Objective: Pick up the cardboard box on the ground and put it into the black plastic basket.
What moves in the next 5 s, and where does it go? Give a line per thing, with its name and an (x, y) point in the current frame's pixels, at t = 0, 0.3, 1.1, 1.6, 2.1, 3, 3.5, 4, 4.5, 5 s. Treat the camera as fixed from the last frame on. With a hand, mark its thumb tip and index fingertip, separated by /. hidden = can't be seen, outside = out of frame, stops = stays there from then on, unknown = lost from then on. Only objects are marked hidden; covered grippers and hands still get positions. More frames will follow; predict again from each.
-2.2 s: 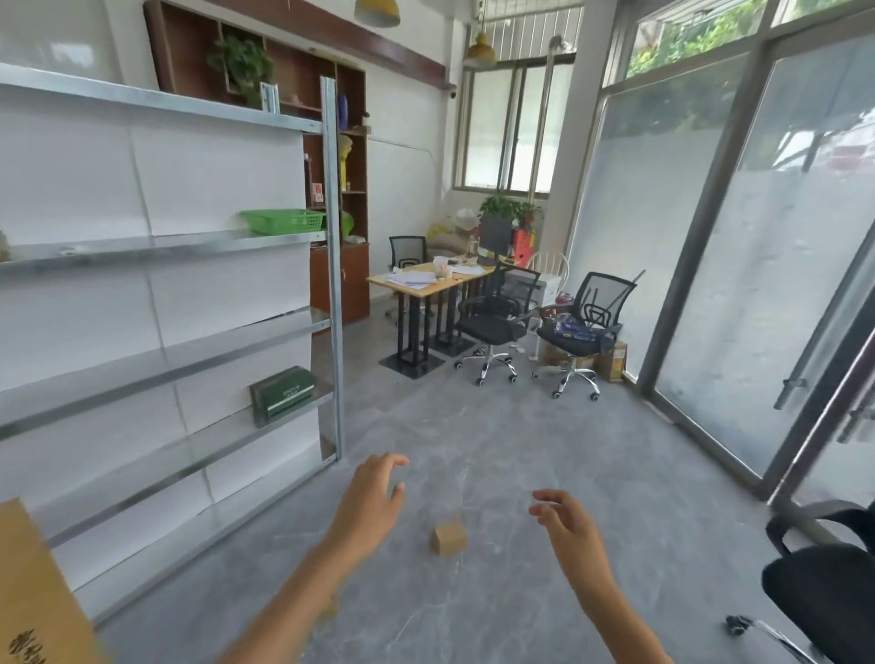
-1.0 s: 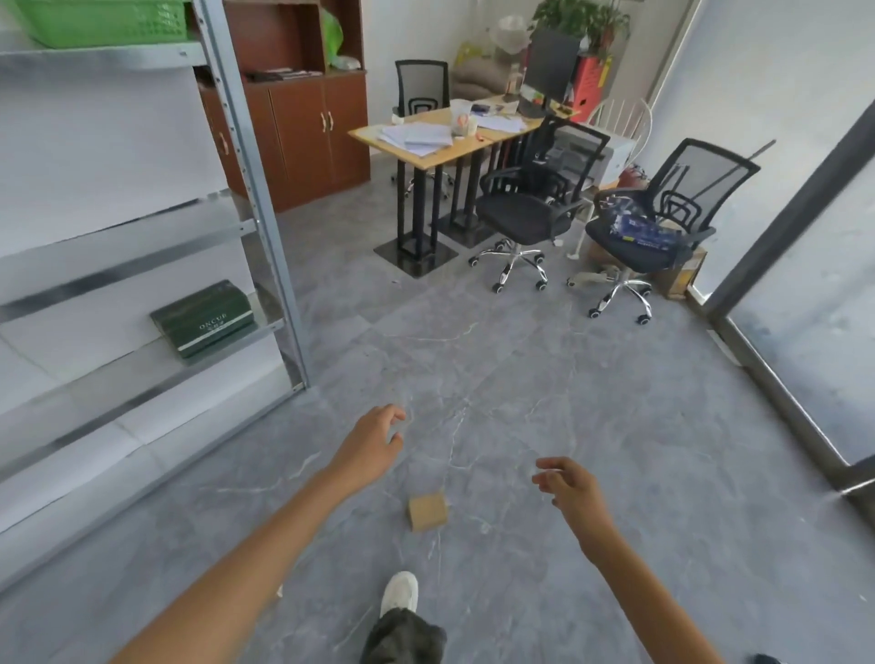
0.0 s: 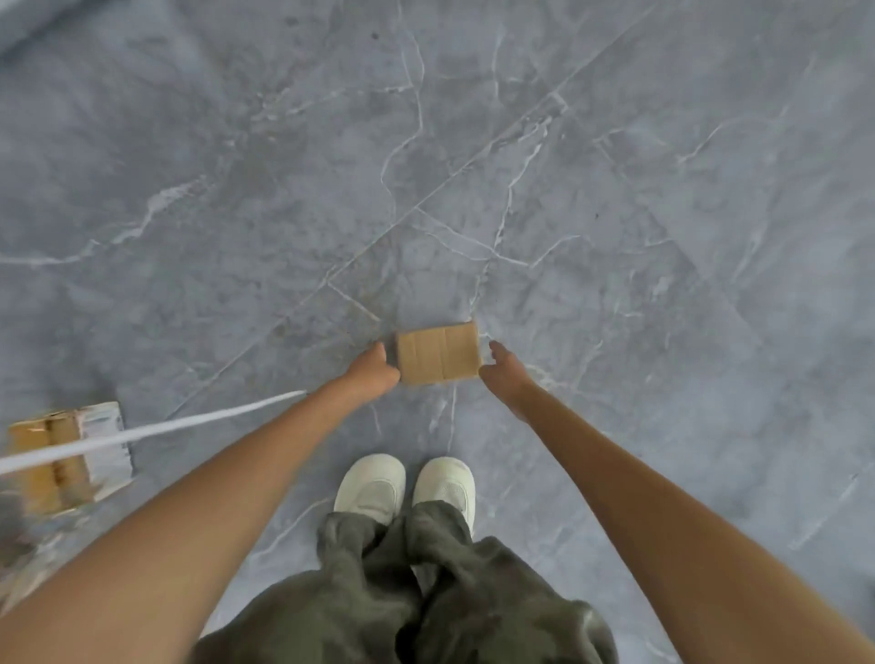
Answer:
left hand: (391, 375)/(379, 348) (404, 385)/(409, 361) unknown
right hand: (484, 371)/(492, 343) (479, 350)/(479, 337) unknown

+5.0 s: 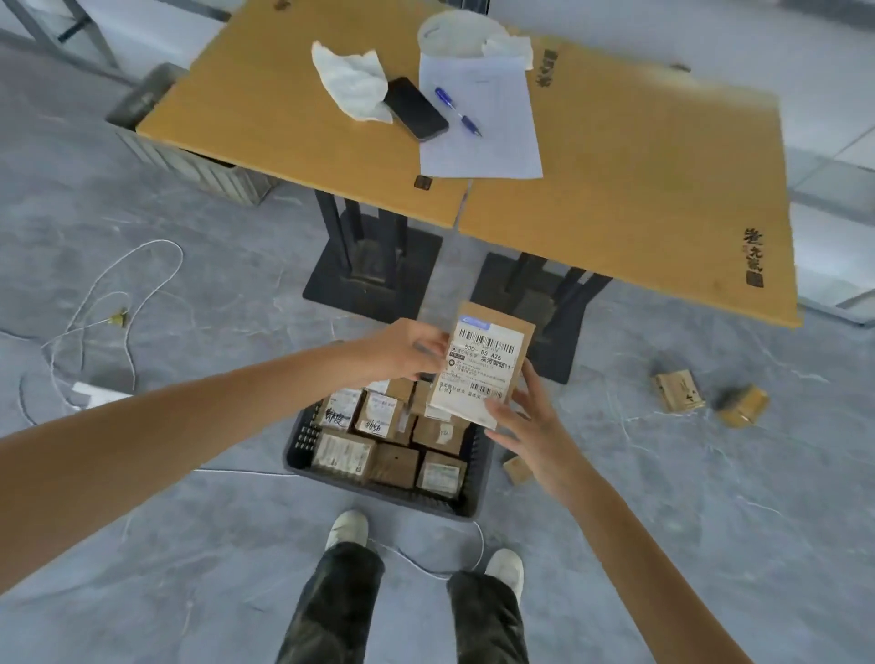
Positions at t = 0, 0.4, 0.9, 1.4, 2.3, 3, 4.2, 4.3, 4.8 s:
brown cardboard box with blue-marked white label: (481, 366) (397, 416) (398, 462) (386, 460) (387, 458) hidden hidden hidden hidden
left hand: (447, 366)/(461, 352) (389, 417)/(395, 410) (389, 460)/(385, 466) (371, 459)/(367, 459) (505, 354)/(501, 365) unknown
right hand: (481, 405)/(507, 354) (400, 437)/(416, 416) (398, 467)/(408, 467) (387, 462)/(398, 463) (540, 400)/(558, 382) unknown

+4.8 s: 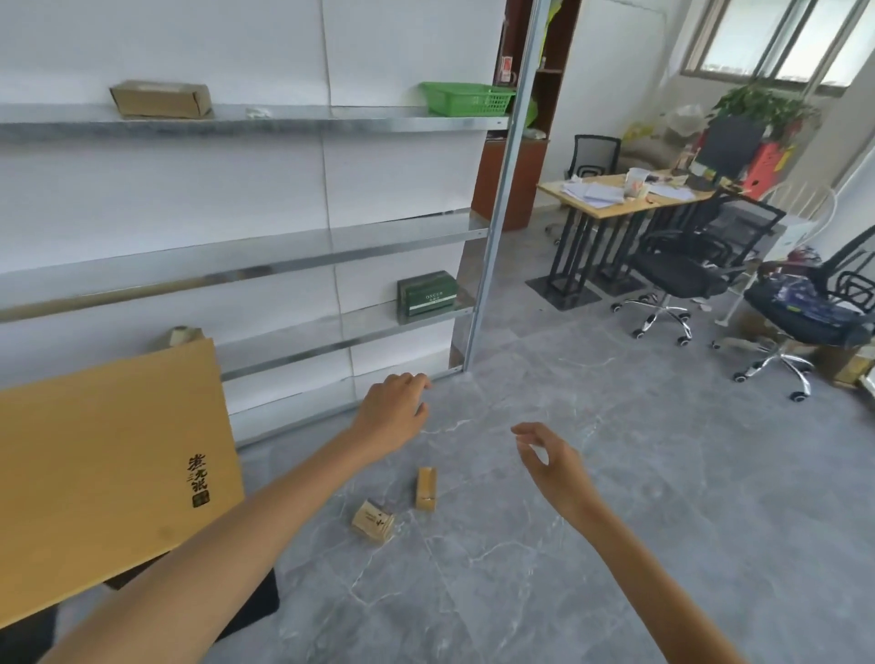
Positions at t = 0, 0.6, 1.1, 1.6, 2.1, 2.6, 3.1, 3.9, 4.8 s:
yellow-taped cardboard box with white label: (427, 487) (427, 487) (427, 487) (428, 486) (430, 429) (452, 236) (459, 128) (427, 172) (188, 321)
left hand: (425, 397)/(428, 379) (423, 386)/(423, 380) (411, 394)/(411, 396) (425, 482)/(416, 482) (435, 429)/(418, 427) (441, 232)/(444, 236) (447, 139)/(438, 119) (415, 196)/(394, 163) (171, 369)/(113, 299)
right hand: (521, 442)/(511, 432) (486, 396)/(478, 395) (460, 402)/(454, 404) (444, 492)/(444, 488) (436, 445)/(429, 430) (460, 234)/(466, 223) (471, 133)/(475, 121) (444, 187)/(439, 160) (238, 331)/(225, 298)

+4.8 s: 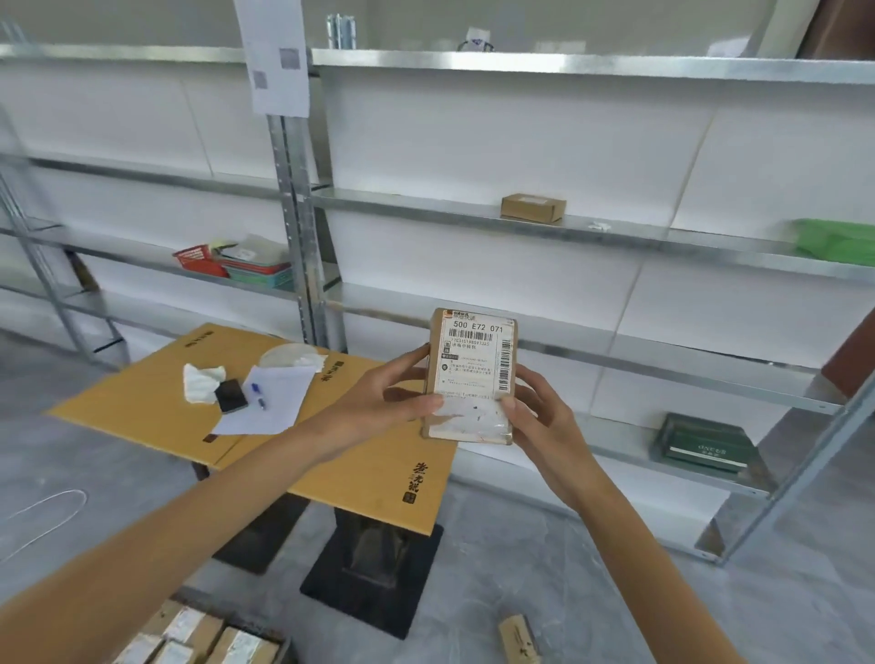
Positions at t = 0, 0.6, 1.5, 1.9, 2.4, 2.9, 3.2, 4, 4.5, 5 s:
yellow-taped cardboard box with white label: (472, 375) (182, 423) (165, 443) (169, 564) outside outside stops
left hand: (447, 399)/(441, 340) (141, 429)/(157, 385) (135, 437)/(126, 437) (143, 561)/(142, 572) outside outside/(193, 661) outside/(206, 660) (199, 469)/(218, 451) (134, 445)/(175, 406) (175, 578)/(230, 517)
right hand: (496, 395)/(500, 366) (204, 440)/(230, 408) (178, 455)/(202, 453) (177, 567)/(198, 558) outside outside outside (203, 487)/(228, 474) (176, 553)/(209, 519) outside

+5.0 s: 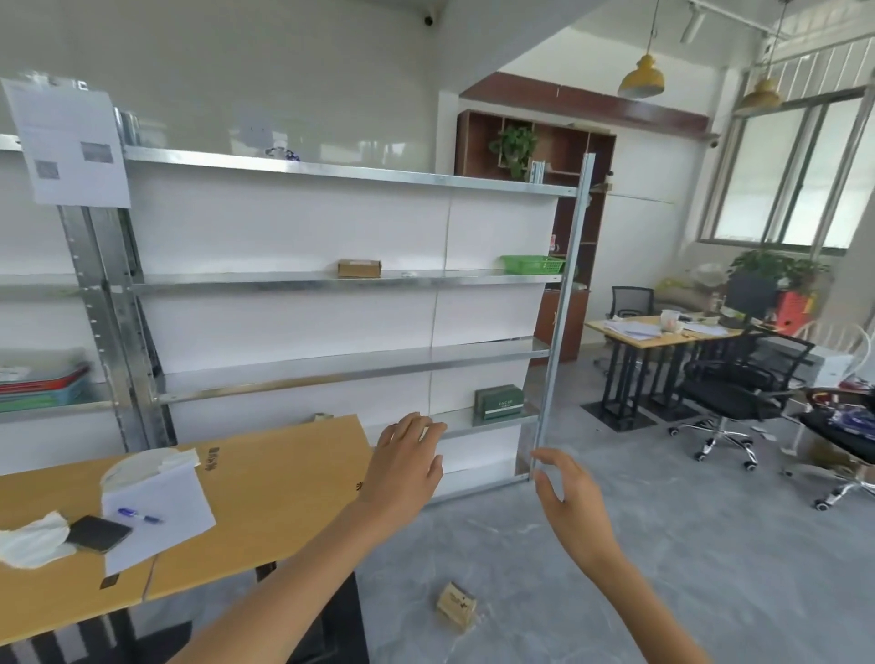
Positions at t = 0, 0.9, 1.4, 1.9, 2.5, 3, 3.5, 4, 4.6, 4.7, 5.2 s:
cardboard box with purple stripe and black logo: (457, 605) (457, 605) (457, 605) (457, 605) (457, 605) (457, 605) (462, 605) (486, 471) (510, 328) (510, 325) (523, 320)
left hand: (438, 447)/(443, 414) (448, 401)/(453, 384) (470, 408)/(471, 394) (472, 418)/(471, 406) (464, 439)/(463, 433) (446, 514)/(443, 510) (450, 597)/(449, 593) (467, 466)/(473, 466) (508, 329)/(499, 322) (509, 315)/(501, 323) (530, 318)/(513, 326)
right hand: (535, 471)/(528, 453) (532, 411)/(529, 401) (547, 412)/(542, 407) (564, 421)/(556, 419) (529, 457)/(523, 459) (496, 533)/(491, 539) (470, 598)/(468, 599) (502, 461)/(502, 460) (522, 303)/(516, 299) (519, 297)/(513, 293) (542, 314)/(539, 312)

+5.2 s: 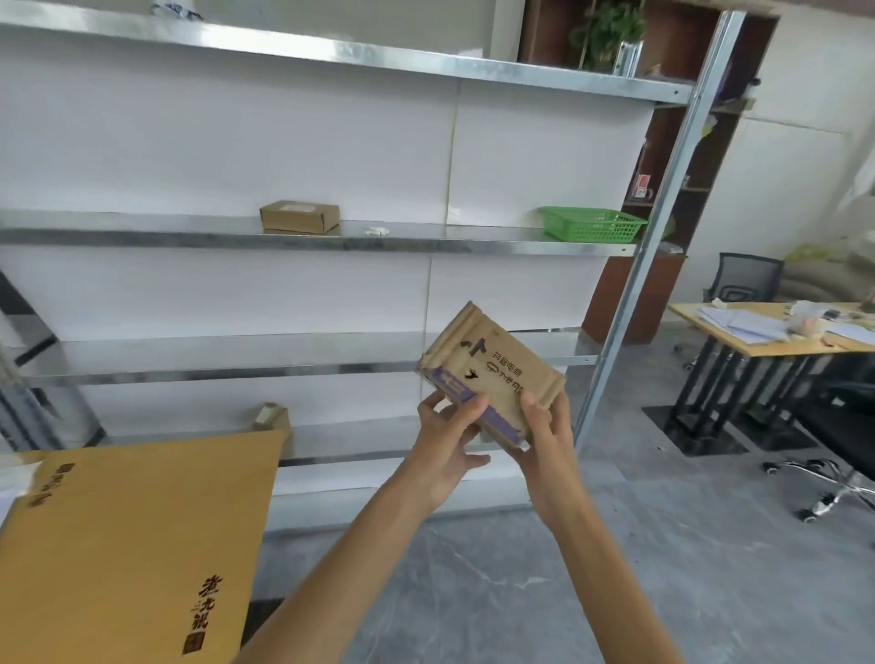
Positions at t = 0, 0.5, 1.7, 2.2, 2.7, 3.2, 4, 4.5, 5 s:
cardboard box with purple stripe and black logo: (491, 376) (453, 436) hidden hidden hidden outside outside outside outside
left hand: (487, 396)/(464, 388) (374, 471)/(377, 386) unknown
right hand: (518, 390)/(525, 369) (507, 437)/(509, 370) unknown

